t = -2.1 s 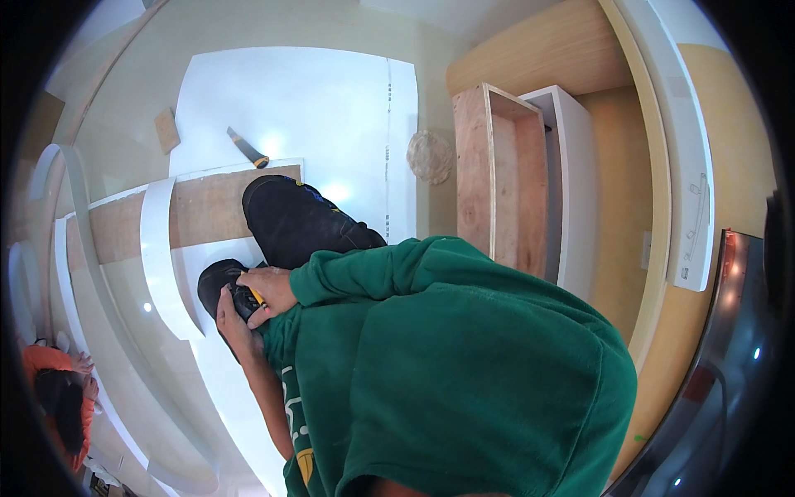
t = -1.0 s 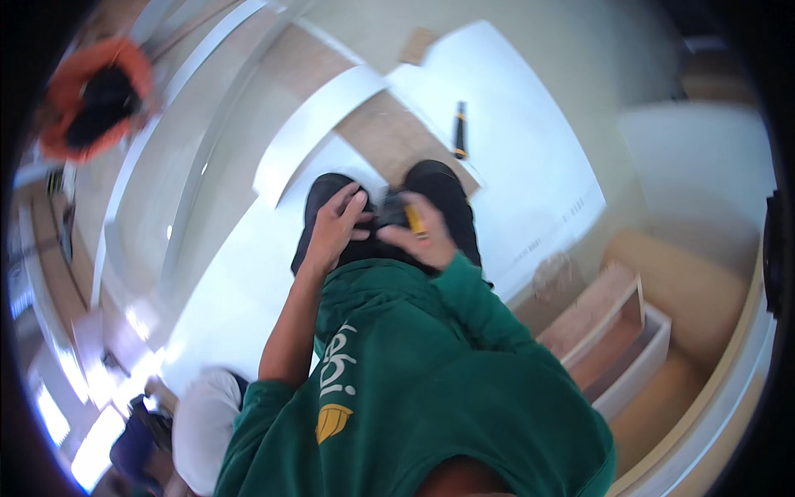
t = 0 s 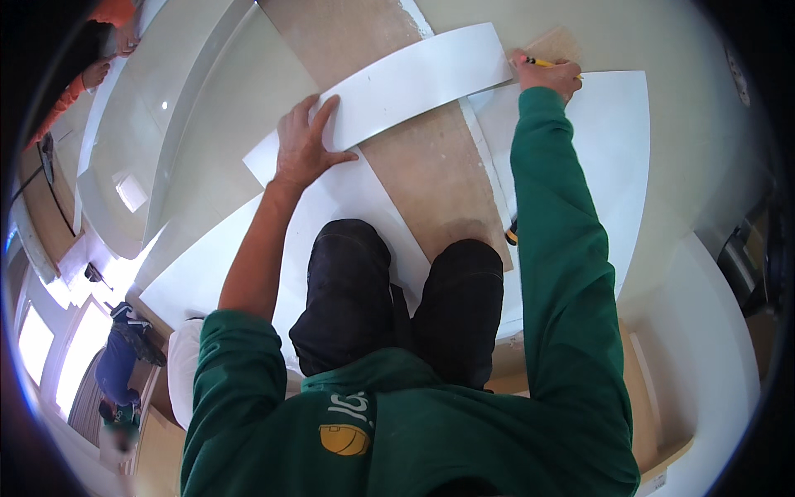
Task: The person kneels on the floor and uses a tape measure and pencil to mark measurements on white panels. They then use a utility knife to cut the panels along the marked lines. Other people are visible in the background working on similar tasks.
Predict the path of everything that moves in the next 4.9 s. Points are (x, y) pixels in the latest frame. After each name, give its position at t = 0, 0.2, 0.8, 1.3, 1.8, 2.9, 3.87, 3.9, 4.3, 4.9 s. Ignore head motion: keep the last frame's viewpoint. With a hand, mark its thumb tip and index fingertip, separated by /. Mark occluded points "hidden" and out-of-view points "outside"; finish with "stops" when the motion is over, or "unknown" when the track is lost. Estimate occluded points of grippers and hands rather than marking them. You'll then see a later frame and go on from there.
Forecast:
yellow pencil: (547, 65) (598, 95) (408, 127) (405, 130) (405, 129) (401, 128) stops
small brown wooden block: (553, 47) (596, 55) (384, 85) (376, 86) stops
short white laminate strip: (379, 96) (385, 84) (406, 71) (401, 68) stops
left hand: (349, 157)/(336, 99) (357, 147)/(345, 87) (362, 108)/(345, 81) (352, 103)/(334, 77) (370, 112)/(344, 75) stops
right hand: (519, 53)/(561, 69) (569, 72)/(605, 72) (383, 133)/(409, 102) (383, 140)/(397, 117) (379, 141)/(396, 119) (382, 139)/(402, 121) stops

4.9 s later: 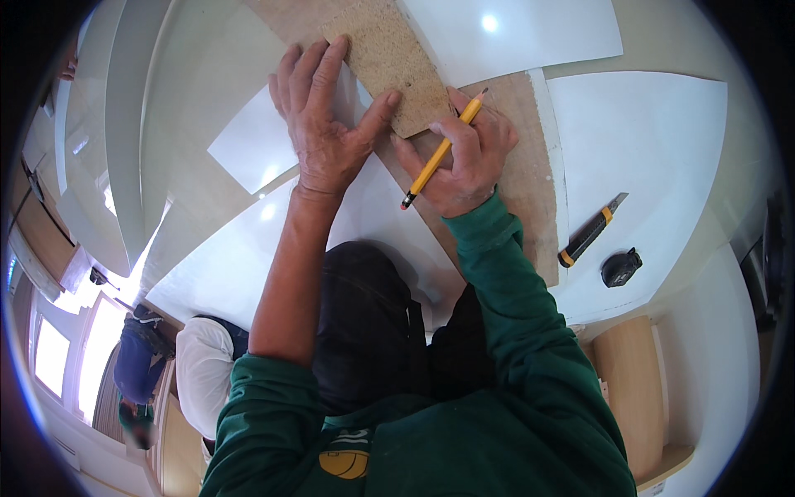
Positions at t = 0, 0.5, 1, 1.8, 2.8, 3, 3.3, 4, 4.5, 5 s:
black tape measure: (620, 268) (620, 268) (620, 268) (620, 268) (518, 179) (477, 133) (484, 129) (483, 136) (681, 237) (713, 99)
yellow pencil: (445, 148) (444, 149) (444, 148) (515, 157) (562, 181) stops
small brown wooden block: (395, 71) (393, 72) (391, 70) (382, 68) (398, 69) (397, 43) (400, 49) (398, 45) (393, 37) (393, 49)
left hand: (395, 101)/(347, 44) (395, 101)/(346, 43) (395, 102)/(347, 45) (369, 81)/(355, 73) (458, 71)/(430, 76) (474, 83)/(439, 84) (466, 85)/(429, 77) (470, 103)/(438, 90) (458, 90)/(432, 64) (418, 73)/(400, 51)
right hand: (402, 142)/(437, 122) (402, 143)/(438, 124) (403, 142)/(435, 123) (502, 171)/(515, 143) (498, 177)/(499, 142) (438, 128)/(465, 102) (449, 122)/(474, 99) (456, 143)/(474, 92) (661, 212)/(663, 185) (693, 85)/(680, 56)

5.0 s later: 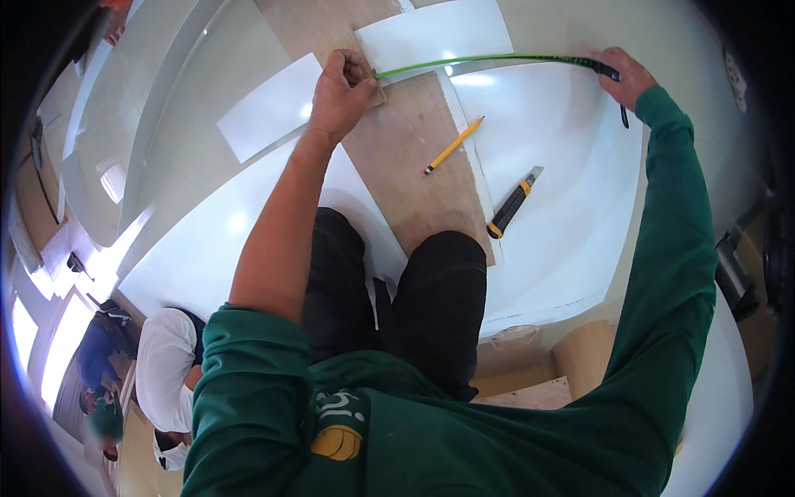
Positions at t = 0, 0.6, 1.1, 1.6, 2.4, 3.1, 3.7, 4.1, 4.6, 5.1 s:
black tape measure: (606, 70) (451, 47) (436, 49) (438, 49) (409, 19) (407, 19) (403, 20) (406, 19) (517, 15) (448, 16)
left hand: (373, 82)/(362, 67) (377, 81)/(367, 69) (366, 79)/(357, 68) (363, 79)/(353, 74) (366, 82)/(354, 80) (367, 83)/(355, 80) (369, 81)/(359, 79) (367, 79)/(355, 77) (375, 81)/(361, 83) (383, 89)/(370, 93)
right hand: (606, 77)/(595, 56) (578, 41)/(576, 33) (574, 39)/(571, 31) (573, 44)/(570, 33) (569, 20)/(567, 14) (572, 25)/(570, 6) (571, 30)/(571, 9) (569, 29)/(569, 12) (514, 2)/outside (271, 99)/(264, 87)

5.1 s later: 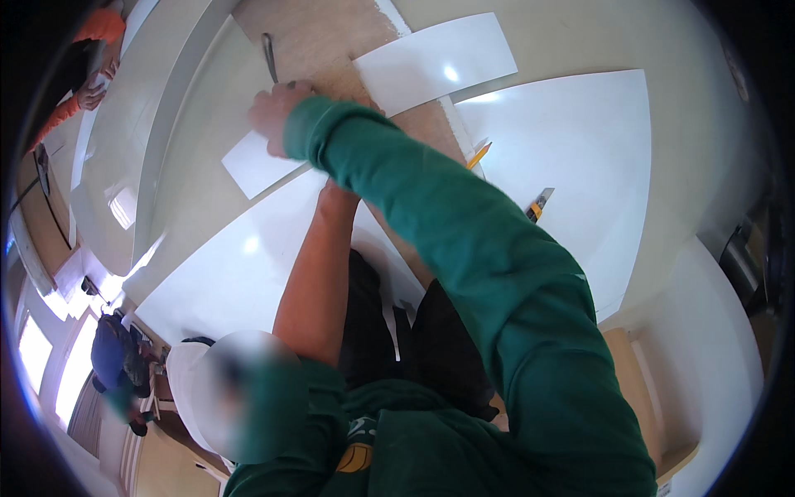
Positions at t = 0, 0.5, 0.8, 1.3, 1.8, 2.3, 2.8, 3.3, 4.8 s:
black tape measure: (448, 41) (338, 80) (400, 113) (390, 114) (575, 122) (557, 33) (420, 37) (422, 35) (435, 71)
left hand: (389, 120)/(376, 125) (376, 110)/(368, 104) (357, 88)/(366, 91) (371, 91)/(374, 102) (370, 93)/(377, 105) (391, 117)/(385, 110) (383, 124)/(384, 111) (377, 121)/(377, 119) (373, 119)/(352, 125)
right hand: (274, 136)/(266, 123) (329, 77)/(328, 61) (394, 130)/(400, 90) (385, 133)/(388, 93) (571, 128)/(558, 102) (562, 43)/(551, 30) (536, 25)/(528, 11) (535, 24)/(529, 7) (551, 57)/(544, 40)

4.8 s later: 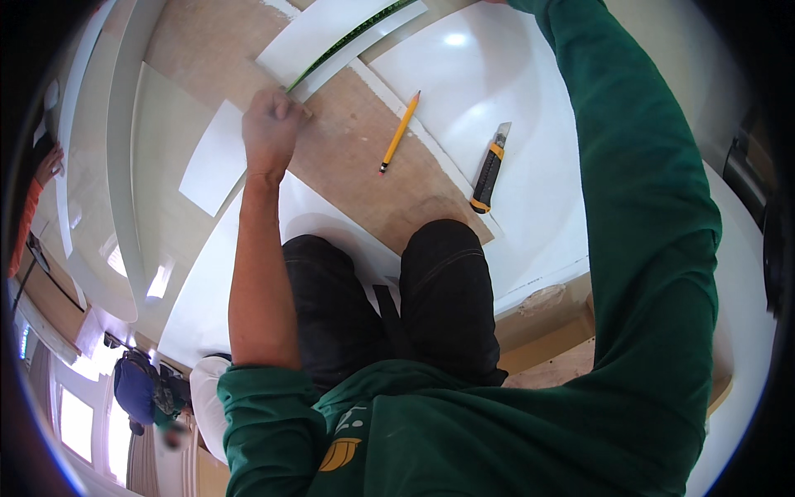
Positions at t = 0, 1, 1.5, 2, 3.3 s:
black tape measure: (348, 39) (346, 39) (348, 38) (348, 37) (347, 101)
left hand: (297, 106)/(278, 119) (293, 108)/(280, 115) (300, 108)/(241, 81) (293, 121)/(238, 78) (285, 128)/(234, 74)
right hand: outside outside outside outside (344, 108)/(372, 72)

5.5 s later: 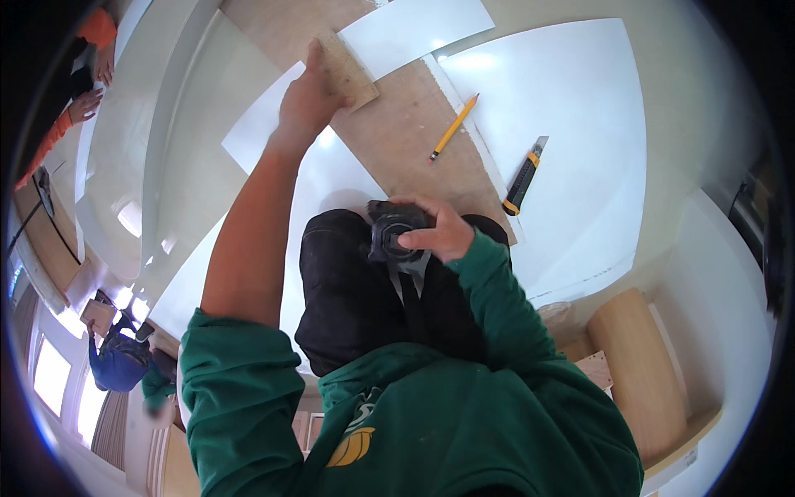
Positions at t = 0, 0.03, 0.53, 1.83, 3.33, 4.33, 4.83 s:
black tape measure: (400, 231) (399, 228) (370, 217) (343, 167) (585, 34) (427, 39) (429, 38)
right hand: (406, 243)/(386, 207) (401, 244)/(386, 204) (359, 186)/(351, 193) (341, 183)/(347, 149) (578, 42)/(573, 22) (513, 21)/(517, 11) (510, 27)/(518, 19)

